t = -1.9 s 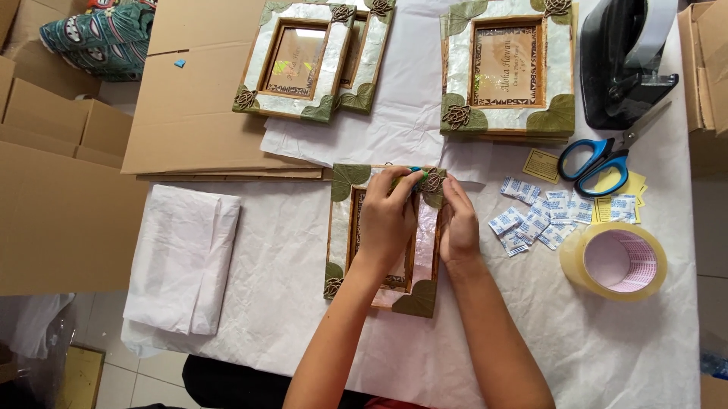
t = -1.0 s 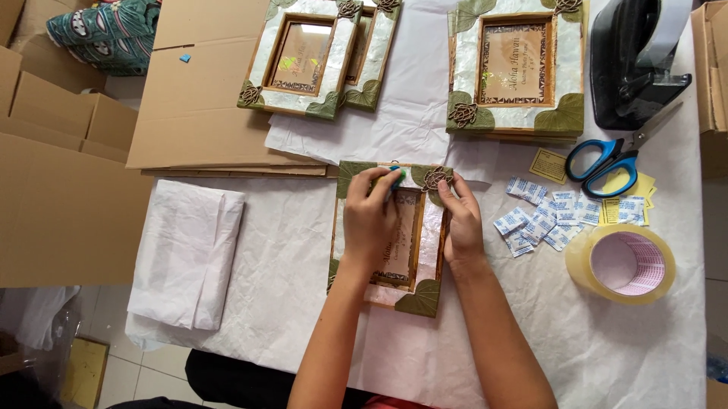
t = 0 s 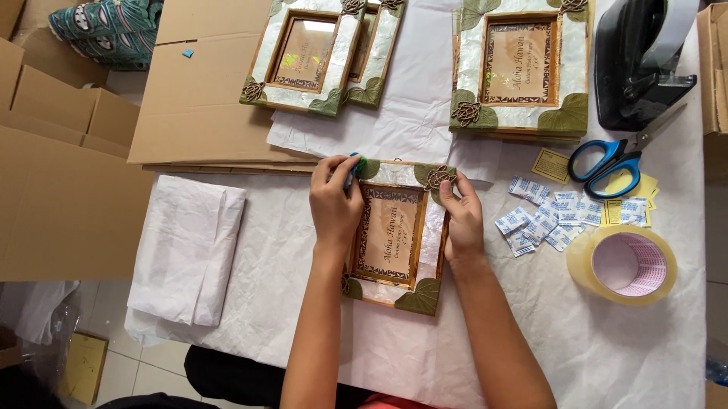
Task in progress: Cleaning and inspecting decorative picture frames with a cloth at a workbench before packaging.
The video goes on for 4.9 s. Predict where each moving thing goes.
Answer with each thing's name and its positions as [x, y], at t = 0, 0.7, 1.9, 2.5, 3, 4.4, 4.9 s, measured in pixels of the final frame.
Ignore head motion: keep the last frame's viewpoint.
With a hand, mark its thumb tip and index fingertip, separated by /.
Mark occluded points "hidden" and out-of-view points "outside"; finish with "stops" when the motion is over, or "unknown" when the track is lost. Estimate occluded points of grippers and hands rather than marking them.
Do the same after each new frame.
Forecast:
small blue-green patterned cloth: [356, 167] [382, 161] [335, 241] [348, 223] [338, 253] [390, 201] [404, 235]
left hand: [350, 179]/[357, 158] [374, 172]/[385, 158] [334, 260]/[343, 241] [346, 241]/[354, 224] [331, 265]/[346, 254] [384, 214]/[392, 203] [401, 245]/[410, 238]

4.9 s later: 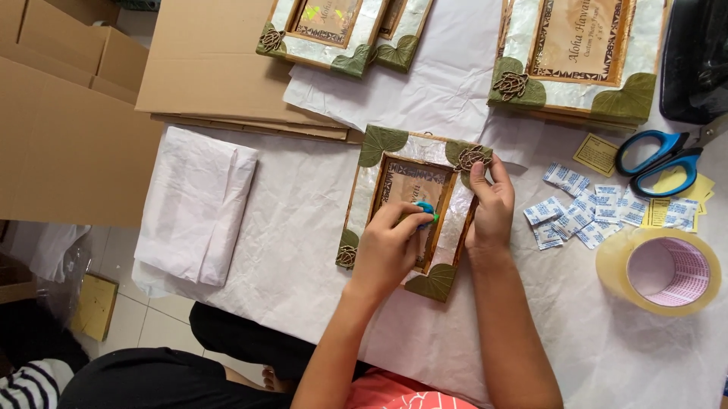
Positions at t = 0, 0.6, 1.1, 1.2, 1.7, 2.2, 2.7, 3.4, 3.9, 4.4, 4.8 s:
small blue-green patterned cloth: [425, 212] [428, 205] [412, 254] [409, 258] [389, 254] [411, 259] [382, 248] [388, 242] [409, 242] [379, 234] [369, 238]
left hand: [421, 222]/[432, 216] [427, 219]/[438, 215] [404, 267]/[418, 266] [400, 271]/[413, 270] [376, 271]/[393, 264] [398, 275]/[414, 269] [369, 265]/[388, 258] [377, 255]/[394, 248] [402, 254]/[410, 241] [379, 247]/[383, 231] [366, 249]/[369, 232]

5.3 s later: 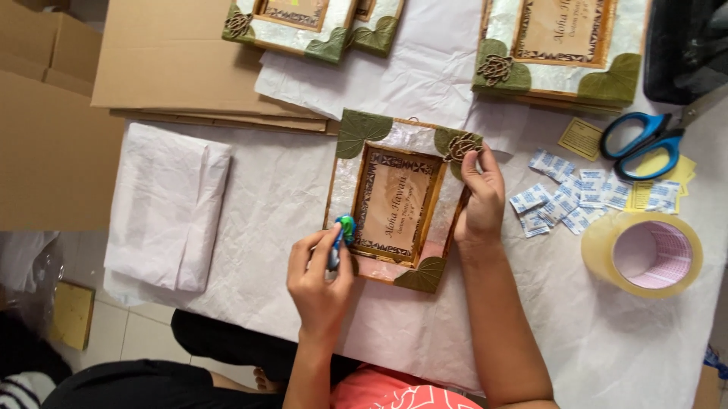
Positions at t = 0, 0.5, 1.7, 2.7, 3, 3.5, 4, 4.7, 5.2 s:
small blue-green patterned cloth: [342, 233] [309, 223] [374, 269] [336, 250] [346, 234] [329, 246] [326, 269] [325, 258] [336, 259]
left hand: [339, 242]/[338, 226] [314, 235]/[313, 220] [368, 289]/[373, 276] [318, 261]/[323, 249] [341, 259]/[345, 243] [315, 263]/[321, 256] [307, 270]/[315, 268] [339, 269]/[336, 240] [333, 268]/[331, 250]

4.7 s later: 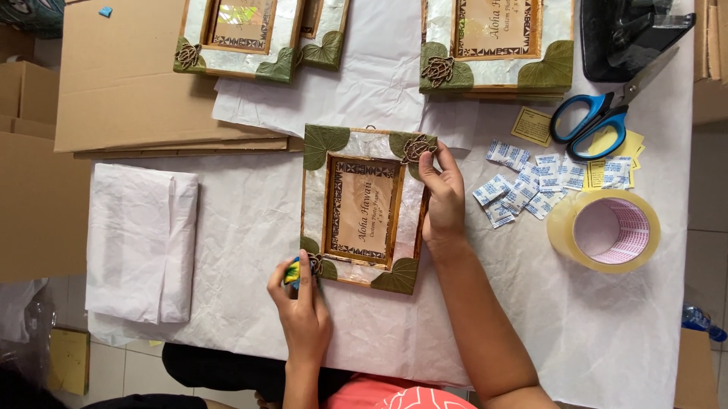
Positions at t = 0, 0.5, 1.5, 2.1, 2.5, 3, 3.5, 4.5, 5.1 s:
small blue-green patterned cloth: [296, 273] [304, 273] [306, 267] [326, 266] [312, 260] [305, 250] [306, 243] [312, 230] [311, 220]
left hand: [312, 282]/[304, 254] [303, 282]/[297, 265] [291, 280]/[300, 257] [321, 276]/[330, 256] [312, 274]/[315, 253] [296, 268]/[307, 240] [300, 260]/[309, 230] [303, 248]/[315, 221] [301, 235]/[312, 207]

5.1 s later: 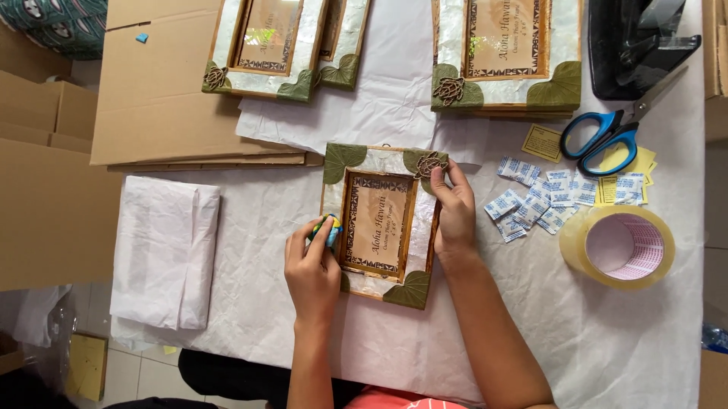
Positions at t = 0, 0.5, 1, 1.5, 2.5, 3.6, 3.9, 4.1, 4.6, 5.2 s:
small blue-green patterned cloth: [328, 231] [326, 217] [323, 208] [330, 203] [340, 195] [306, 206] [314, 250] [280, 274] [316, 272] [317, 254]
left hand: [318, 245]/[329, 218] [318, 232]/[328, 203] [317, 222]/[328, 195] [324, 218]/[334, 191] [331, 209]/[342, 183] [305, 219]/[310, 192] [307, 266]/[312, 239] [278, 279]/[281, 261] [304, 286]/[316, 262] [317, 260]/[318, 239]
right hand: [435, 169]/[437, 154] [436, 168]/[438, 153] [439, 169]/[441, 153] [439, 167]/[440, 152] [439, 169]/[441, 153] [447, 167]/[448, 151] [442, 169]/[440, 153] [441, 172]/[449, 154] [444, 170]/[451, 154] [440, 169]/[441, 155]

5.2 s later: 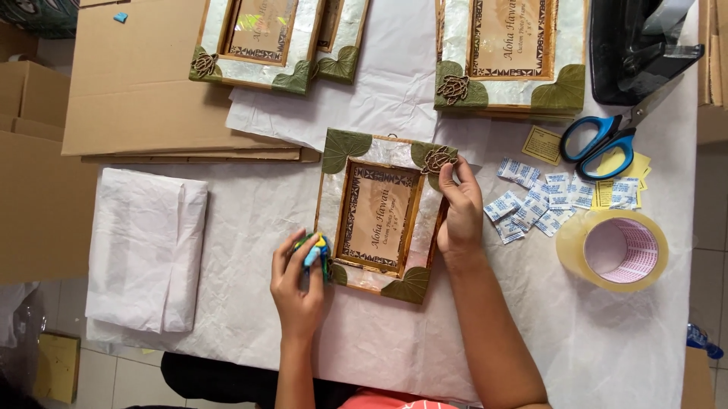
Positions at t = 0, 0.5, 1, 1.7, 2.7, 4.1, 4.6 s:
picture frame with green leaf corners: [382, 216] [374, 222] [365, 223] [351, 223] [359, 221] [356, 227] [356, 229]
small blue-green patterned cloth: [315, 252] [309, 203] [301, 211] [280, 212] [345, 192] [414, 207] [424, 205]
left hand: [315, 258]/[317, 236] [335, 210]/[325, 207] [325, 212]/[315, 216] [256, 213]/[301, 181] [295, 206]/[299, 176] [295, 210]/[297, 179] [298, 213]/[300, 181]
right hand: [443, 166]/[444, 151] [439, 168]/[438, 149] [441, 166]/[441, 145] [284, 227]/[281, 225] [348, 209]/[338, 205] [414, 208]/[411, 198] [423, 203]/[424, 195]

